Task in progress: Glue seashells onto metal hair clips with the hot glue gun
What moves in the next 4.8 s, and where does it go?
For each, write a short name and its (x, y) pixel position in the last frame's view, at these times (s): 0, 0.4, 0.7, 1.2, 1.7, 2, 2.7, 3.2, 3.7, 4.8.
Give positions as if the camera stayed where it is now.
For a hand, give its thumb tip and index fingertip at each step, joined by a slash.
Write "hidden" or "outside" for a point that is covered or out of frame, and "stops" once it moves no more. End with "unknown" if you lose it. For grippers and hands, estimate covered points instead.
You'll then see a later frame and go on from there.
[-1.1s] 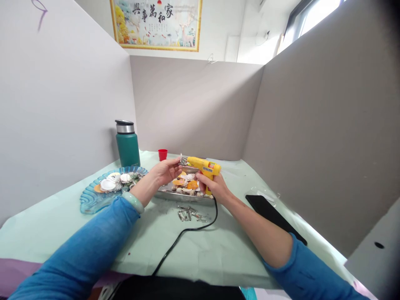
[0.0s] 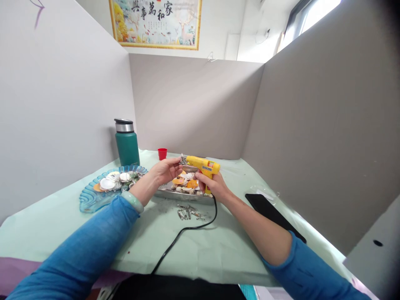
metal hair clip with seashells: (184, 160) (183, 160) (183, 160) (185, 161) (182, 161) (183, 160) (186, 161) (195, 168) stops
left hand: (181, 160)/(181, 158) (181, 159)/(181, 158) (181, 159)/(181, 158) (181, 160)/(182, 159) (181, 160)/(181, 158) (182, 160)/(182, 158) (184, 160)/(184, 160) (195, 166)/(195, 168) (192, 161)/(190, 164) (192, 166)/(192, 169)
right hand: (197, 174)/(197, 179) (197, 175)/(197, 179) (197, 174)/(196, 179) (197, 174)/(197, 179) (196, 176)/(196, 180) (197, 175)/(196, 179) (198, 172)/(198, 175) (200, 169)/(200, 166) (202, 168)/(202, 165) (198, 170)/(199, 168)

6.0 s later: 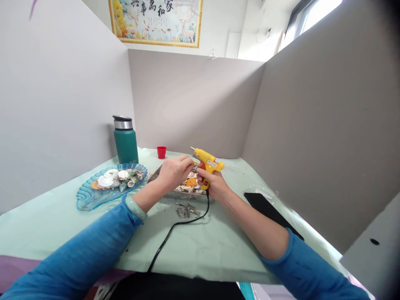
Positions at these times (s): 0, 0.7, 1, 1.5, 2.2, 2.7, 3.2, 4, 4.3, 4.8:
metal hair clip with seashells: (195, 167) (195, 167) (196, 164) (197, 164) (192, 162) (189, 161) (189, 162) (189, 159) (184, 158) (113, 166)
left hand: (193, 164)/(191, 169) (192, 163)/(194, 165) (190, 161)/(192, 163) (197, 166)/(196, 162) (193, 164)/(192, 159) (189, 162)/(189, 156) (191, 164)/(191, 160) (190, 161)/(189, 159) (184, 159)/(186, 157) (115, 164)/(117, 161)

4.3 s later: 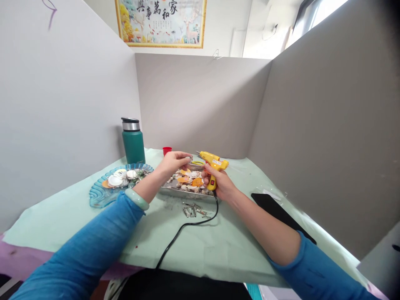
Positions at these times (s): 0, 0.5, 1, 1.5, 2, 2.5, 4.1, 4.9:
yellow hot glue gun: (214, 163) (212, 164) (213, 162) (206, 170) (199, 181) (203, 182) (196, 178) (207, 160)
metal hair clip with seashells: (191, 157) (122, 166) hidden hidden hidden hidden hidden hidden
left hand: (190, 159)/(192, 157) (124, 163)/(126, 161) (140, 148)/(135, 155) (187, 174)/(184, 178) (183, 178)/(179, 182) (183, 178)/(179, 184) (187, 173)/(185, 174) (185, 175)/(182, 177)
right hand: (205, 164)/(205, 167) (203, 166)/(203, 169) (203, 168)/(205, 166) (203, 177)/(205, 172) (209, 183)/(211, 179) (274, 216)/(283, 204) (196, 186)/(202, 178) (199, 163)/(198, 163)

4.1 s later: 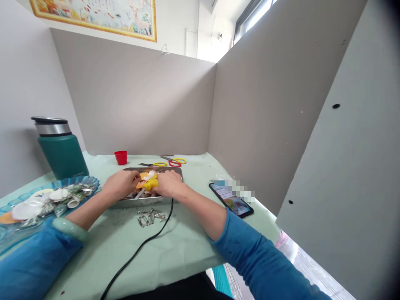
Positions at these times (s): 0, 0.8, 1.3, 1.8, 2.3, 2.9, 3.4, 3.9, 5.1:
yellow hot glue gun: (152, 182) (160, 161) (158, 162) (160, 161) stops
orange scallop shell: hidden (142, 182) (141, 173) (143, 177) (146, 173) (148, 173) (147, 170) (147, 171) (133, 175)
left hand: (140, 179)/(140, 180) (138, 182)/(136, 185) (139, 171)/(137, 171) (142, 174)/(141, 176) (143, 175)/(147, 174) (145, 174)/(146, 174) (144, 171)/(144, 173) (146, 174)/(146, 174) (137, 179)/(137, 179)
right hand: (151, 192)/(159, 181) (150, 166)/(151, 166) (148, 171)/(153, 167) (148, 172)/(153, 166) (151, 168)/(156, 162) (152, 167)/(157, 163) (151, 170)/(155, 164) stops

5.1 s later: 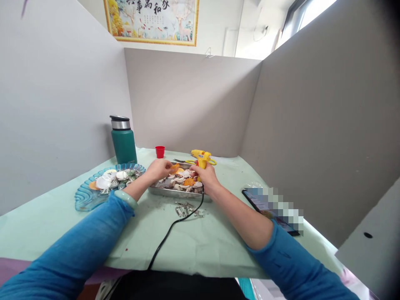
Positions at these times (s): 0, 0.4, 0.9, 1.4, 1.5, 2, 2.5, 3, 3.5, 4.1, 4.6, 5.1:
small white seashell: hidden hidden hidden hidden hidden hidden hidden hidden (182, 176) (186, 170) (189, 168) hidden
left hand: (177, 172)/(176, 172) (167, 175)/(167, 175) (169, 174)/(172, 174) (168, 177)/(174, 175) (168, 178)/(174, 177) (172, 179)/(173, 178) (180, 168)/(179, 170) (179, 178)/(179, 177) (180, 180)/(178, 183) (189, 173)/(187, 169) (176, 168)/(177, 169) (179, 178)/(179, 177)

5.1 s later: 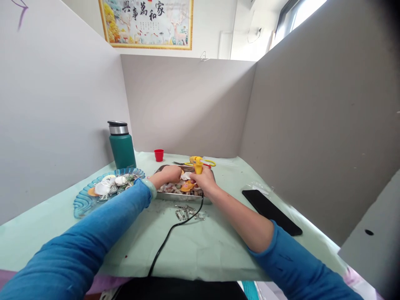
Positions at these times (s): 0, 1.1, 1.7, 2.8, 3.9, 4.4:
small pale seashell: hidden (179, 164) (185, 168) (173, 158) stops
left hand: (179, 180)/(179, 180) (178, 167)/(177, 165) (185, 170)/(183, 168) (172, 160)/(172, 158) stops
right hand: (190, 175)/(192, 170) (189, 171)/(190, 166) (187, 169)/(189, 164) (190, 171)/(185, 176) (189, 172)/(185, 178) (187, 174)/(185, 179)

